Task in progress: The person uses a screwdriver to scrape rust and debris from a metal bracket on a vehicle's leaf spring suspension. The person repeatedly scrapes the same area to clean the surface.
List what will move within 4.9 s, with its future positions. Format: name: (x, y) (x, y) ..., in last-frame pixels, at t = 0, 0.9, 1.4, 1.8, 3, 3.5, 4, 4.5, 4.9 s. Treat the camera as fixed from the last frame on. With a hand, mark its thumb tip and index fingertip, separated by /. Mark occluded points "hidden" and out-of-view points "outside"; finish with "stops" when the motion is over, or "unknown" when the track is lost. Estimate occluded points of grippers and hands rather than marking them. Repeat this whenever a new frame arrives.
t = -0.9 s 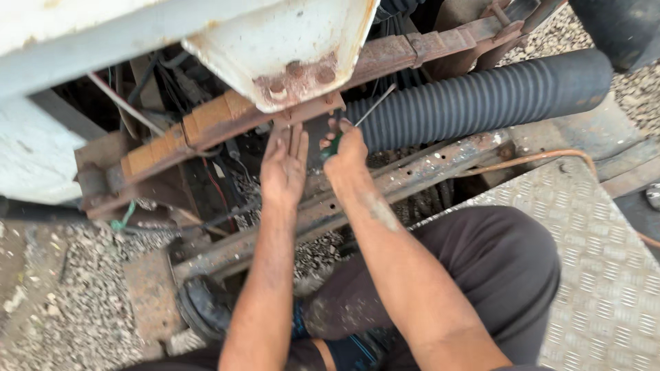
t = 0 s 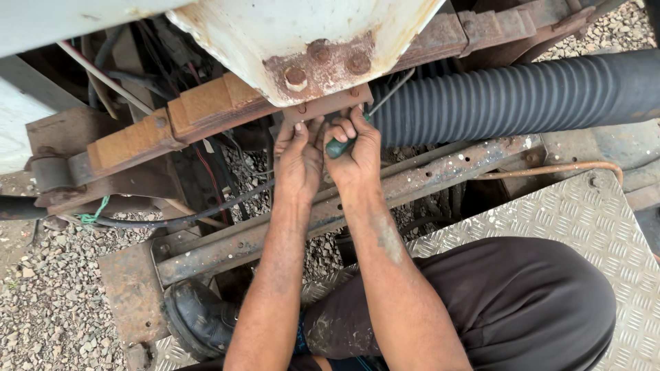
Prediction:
left hand: (303, 120)/(300, 101) (272, 105)/(284, 86) (286, 79)/(287, 73) (309, 65)/(326, 56) (295, 47)/(334, 45) (290, 53)/(324, 45) (290, 49)/(323, 41) (288, 53)/(318, 45) (285, 55)/(315, 45)
right hand: (361, 104)/(354, 101) (357, 98)/(354, 98) (357, 97)/(354, 96) (353, 95)/(353, 92) (364, 86)/(352, 84) (358, 88)/(353, 90) (356, 93)/(351, 92) (355, 97)/(353, 95) (354, 104)/(352, 100)

